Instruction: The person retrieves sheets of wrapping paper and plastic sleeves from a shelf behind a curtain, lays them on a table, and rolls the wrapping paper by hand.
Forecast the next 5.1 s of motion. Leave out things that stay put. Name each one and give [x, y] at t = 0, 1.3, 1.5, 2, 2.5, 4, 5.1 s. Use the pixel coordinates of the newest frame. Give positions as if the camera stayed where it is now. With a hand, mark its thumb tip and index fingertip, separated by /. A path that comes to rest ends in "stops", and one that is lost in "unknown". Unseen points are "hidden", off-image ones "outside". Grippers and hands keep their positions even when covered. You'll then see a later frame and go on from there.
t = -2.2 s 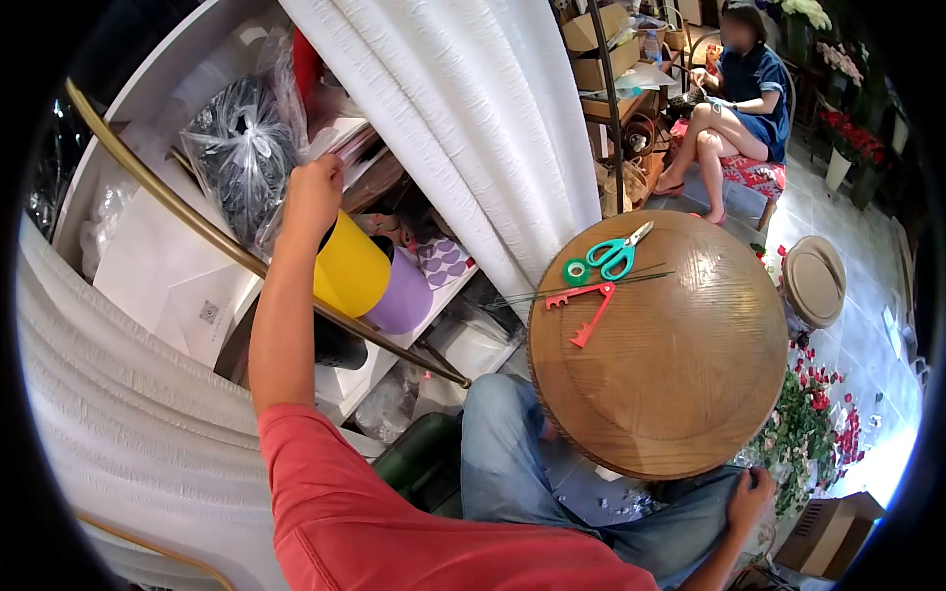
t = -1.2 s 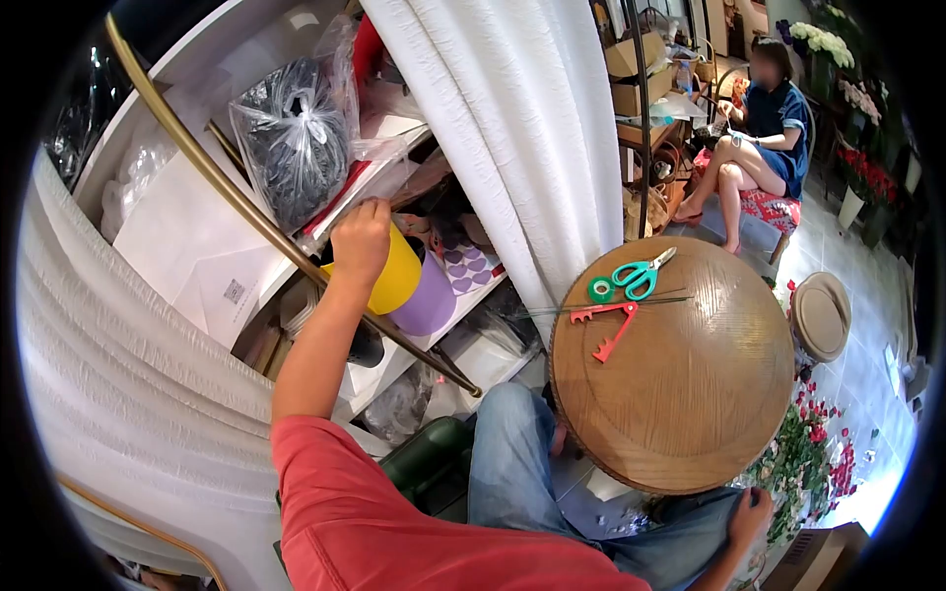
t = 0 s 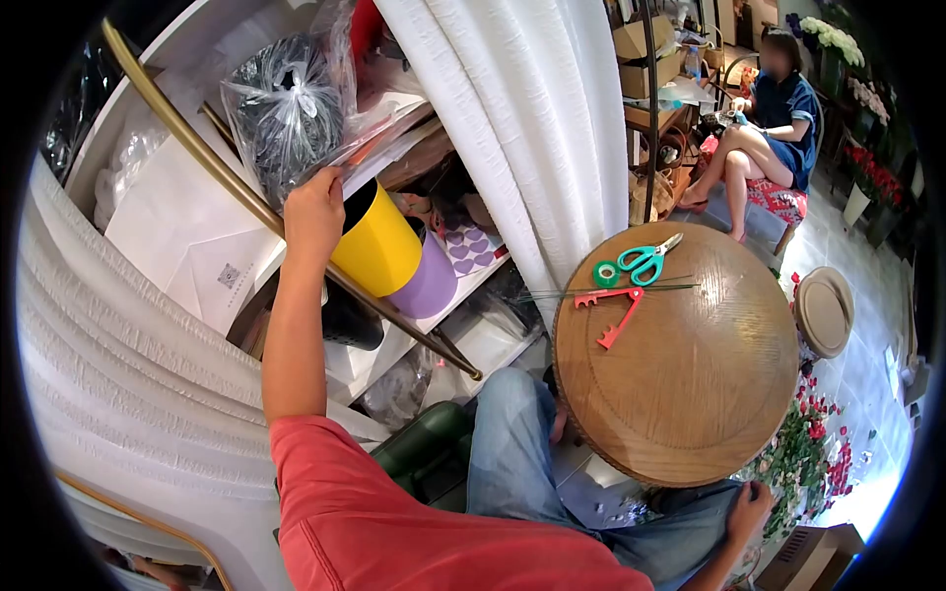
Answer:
white curtain: [529, 126] [491, 98] [556, 99] [598, 113] [580, 86] [498, 96] [498, 96]
white paper pack in glossy plastic sleeve: hidden hidden hidden hidden hidden [382, 136] [362, 166]
left hand: [337, 179]/[338, 171] [538, 328]/[535, 323] [542, 313]/[541, 310] [540, 317]/[539, 313] [544, 319]/[543, 315] [330, 159]/[333, 139] [329, 118]/[322, 115]
right hand: [750, 485]/[754, 486] [486, 203]/[478, 182] [556, 149]/[547, 120] [600, 133]/[595, 99] [563, 130]/[558, 97] [452, 92]/[439, 86] [425, 121]/[430, 119]

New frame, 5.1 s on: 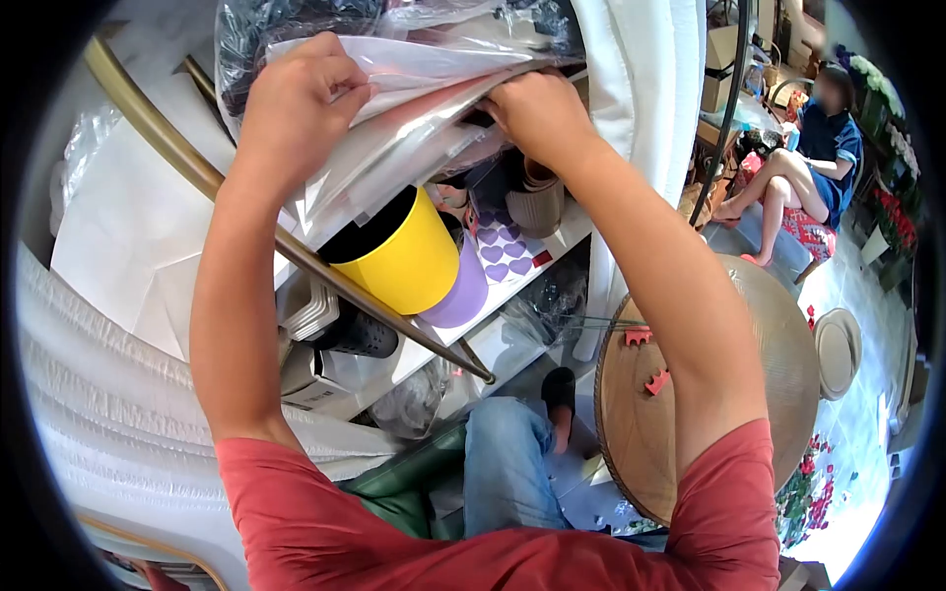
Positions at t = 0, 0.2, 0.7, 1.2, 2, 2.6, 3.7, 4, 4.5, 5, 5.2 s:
white paper pack in glossy plastic sleeve: [399, 155] [403, 156] [386, 171] [460, 217] [428, 231] [427, 189] [443, 189] [468, 219] [508, 215] [511, 238] [511, 237]
left hand: [364, 88]/[352, 81] [362, 88]/[356, 81] [364, 80]/[350, 78] [360, 95]/[343, 92] [356, 105]/[342, 101] [356, 109]/[354, 96] [331, 163]/[356, 157] [387, 275]/[398, 253] [406, 304]/[426, 282] [449, 269]/[471, 218] [448, 143]/[455, 95]
right hand: [494, 105]/[500, 103] [495, 118]/[508, 119] [484, 139]/[461, 122] [609, 199]/[592, 178] [530, 245]/[497, 234] [476, 76]/[490, 84] [466, 71]/[492, 77] [561, 227]/[546, 204] [581, 231]/[593, 238] [557, 203]/[542, 200] [560, 204]/[554, 195]

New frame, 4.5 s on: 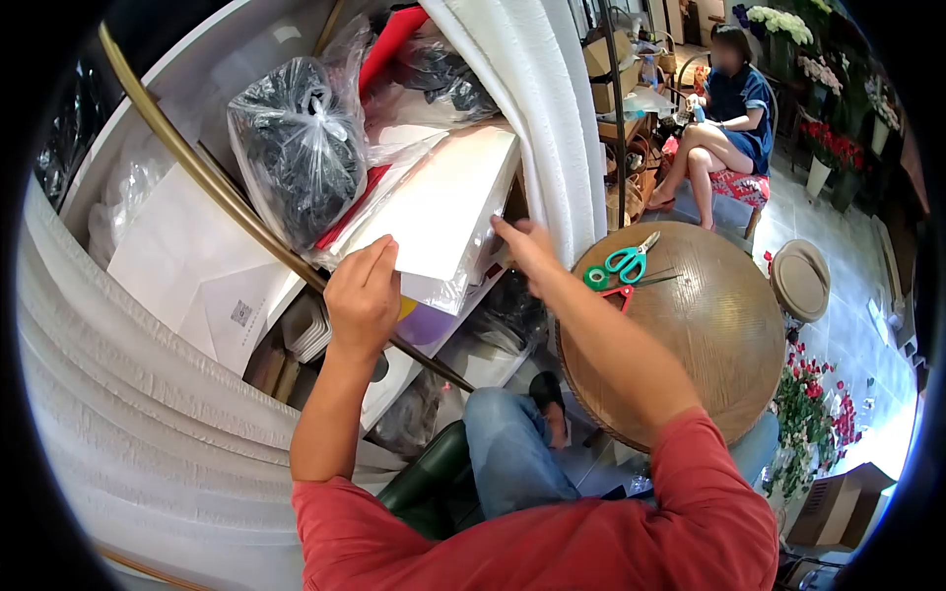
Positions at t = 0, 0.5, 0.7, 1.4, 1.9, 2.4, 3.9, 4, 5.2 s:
white paper pack in glossy plastic sleeve: [440, 214] [446, 231] [445, 228] [541, 315] [682, 454] [730, 552] [707, 426] [712, 412] [717, 292]
pink wrapping sheet with printed border: [450, 155] [450, 155] [450, 155] [518, 197] [618, 288] [699, 424] [719, 317] [724, 296] [685, 393]
left hand: [385, 267]/[394, 245] [407, 243]/[413, 209] [395, 175]/[394, 147] [379, 168]/[377, 168] [386, 185]/[382, 170] [583, 421]/[602, 411] [690, 259]/[684, 258] [692, 233]/[686, 236] [629, 344]/[626, 346]
right hand: [497, 220]/[514, 228] [471, 200]/[465, 206] [471, 200]/[471, 198] [625, 282]/[614, 271] [777, 447]/[769, 393] unknown

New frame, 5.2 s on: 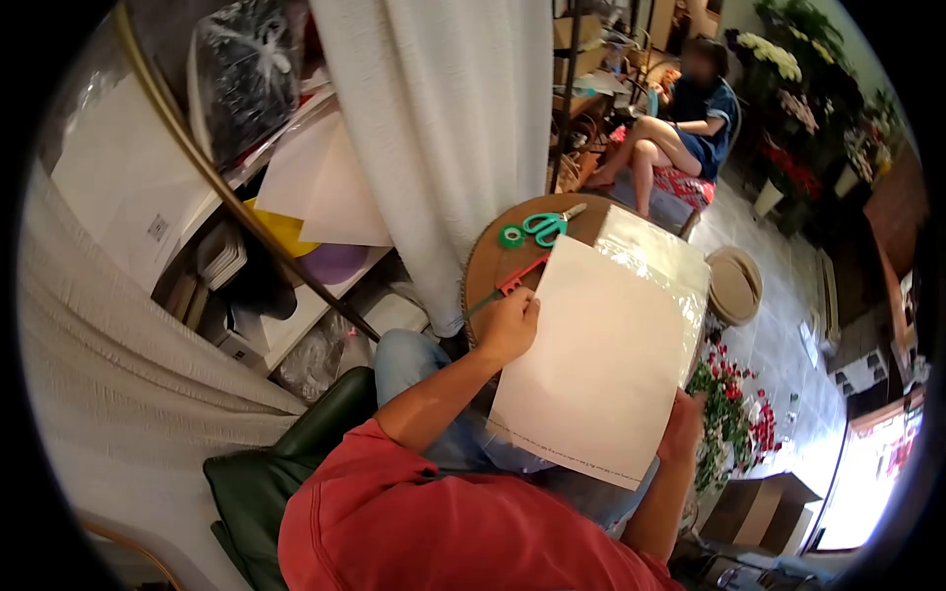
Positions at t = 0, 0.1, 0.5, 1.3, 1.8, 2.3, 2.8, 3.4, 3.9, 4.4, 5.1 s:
pink wrapping sheet with printed border: [591, 362] [589, 363] [611, 356] [613, 355] [588, 366] stops
pale pink wrapping sheets: [322, 185] [322, 185] [323, 186] [323, 188] [308, 177] [319, 151] [335, 156] [374, 219] [689, 321] [643, 382] [635, 381]
left hand: [535, 302]/[532, 304] [532, 303]/[528, 296] [330, 218]/[314, 214] [339, 219]/[330, 215] [314, 200]/[314, 187] [263, 214]/[256, 201] [327, 98]/[324, 92] [333, 80]/[334, 78] [379, 169]/[381, 160] [566, 360]/[561, 356] [566, 367]/[569, 341]
right hand: [708, 389]/[660, 379] [658, 393]/[647, 385] [662, 391]/[661, 384] [667, 392]/[689, 378] [345, 275]/[328, 195] [368, 212]/[346, 183] [381, 211]/[367, 200] [478, 343]/[473, 314] [766, 378]/[771, 367] [628, 443]/[651, 434] [691, 469]/[684, 473]

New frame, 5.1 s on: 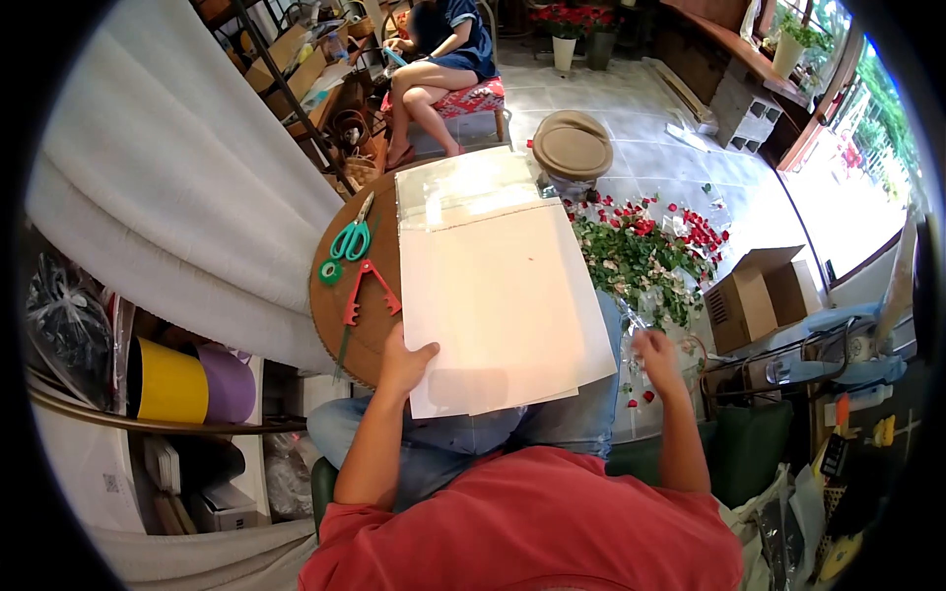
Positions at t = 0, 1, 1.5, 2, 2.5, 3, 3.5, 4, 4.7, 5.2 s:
pink wrapping sheet with printed border: [488, 310] [492, 311] [548, 309] [517, 300] [497, 297] [514, 302] [484, 346] [479, 340] [486, 332] [487, 334]
pale pink wrapping sheets: [506, 310] [496, 314] [549, 309] [524, 294] [503, 295] [517, 301] [488, 346] [480, 340] stops
clear cellophane sheet: [466, 431] [466, 431] [466, 431] [456, 403] [437, 407] [372, 404] [276, 308] [486, 310] [495, 298] [494, 299]
left hand: [438, 345]/[426, 322] [447, 354]/[429, 324] [475, 381]/[470, 357] [410, 402]/[412, 389] [390, 384]/[390, 383] [305, 378]/[304, 367] [250, 176]/[261, 123] [513, 223]/[494, 223] [467, 451]/[463, 390] [494, 435]/[502, 415]
right hand: [635, 336]/[634, 341] [581, 345]/[587, 335] [601, 346]/[598, 338] [569, 320]/[576, 291] [561, 325]/[559, 335] [596, 318]/[590, 309] [554, 345]/[562, 317] [529, 349]/[531, 353] [561, 323]/[565, 315] [554, 327]/[554, 324]

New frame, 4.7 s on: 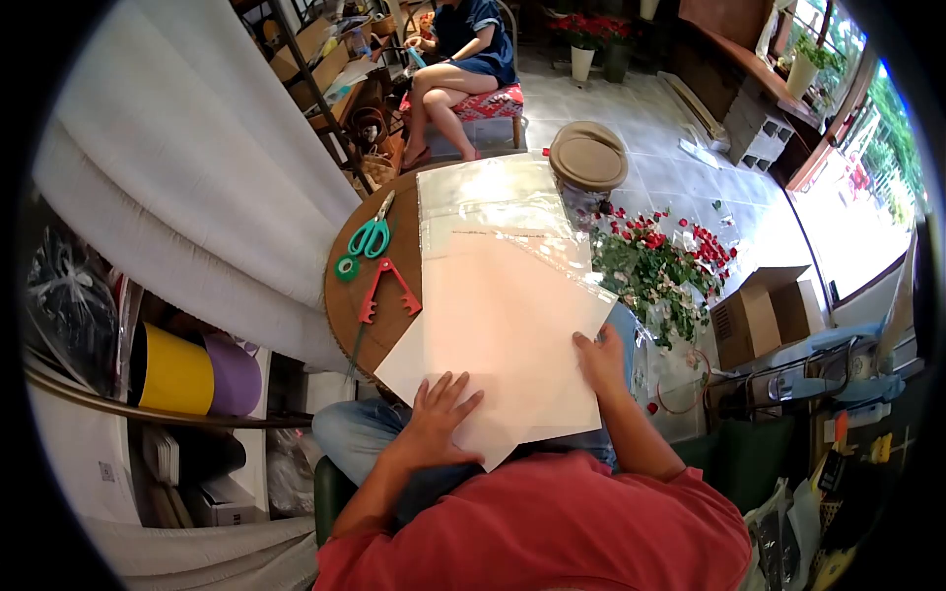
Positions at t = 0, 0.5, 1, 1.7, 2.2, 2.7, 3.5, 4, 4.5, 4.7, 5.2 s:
pink wrapping sheet with printed border: [506, 337] [507, 338] [525, 338] [470, 356] [438, 304] [473, 291] [477, 347] [468, 276] [454, 279] [431, 294] [380, 407]
pale pink wrapping sheets: [506, 340] [506, 339] [528, 338] [470, 356] [438, 304] [473, 291] [477, 347] [468, 276] [454, 279] [431, 294] [380, 407]
clear cellophane sheet: [517, 303] [517, 305] [537, 296] [505, 318] [494, 261] [572, 265] [581, 313] [611, 272] [609, 289] [599, 298] [551, 321]
left hand: [482, 454]/[482, 394] [512, 439]/[521, 419] [429, 397]/[413, 382] [408, 408]/[406, 397] [359, 395]/[352, 381] [362, 346]/[355, 336] [397, 363]/[395, 348] [373, 339]/[359, 319] [358, 329]/[357, 318] [347, 351]/[350, 341] [307, 456]/[299, 434]
right hand: [580, 331]/[583, 323] [573, 334]/[572, 332] [591, 335]/[586, 327] [572, 330]/[574, 314] [604, 308]/[608, 269] [619, 248]/[619, 225] [609, 301]/[608, 300] [628, 257]/[626, 233] [633, 246]/[629, 243] [619, 238]/[614, 235] [548, 267]/[541, 262]

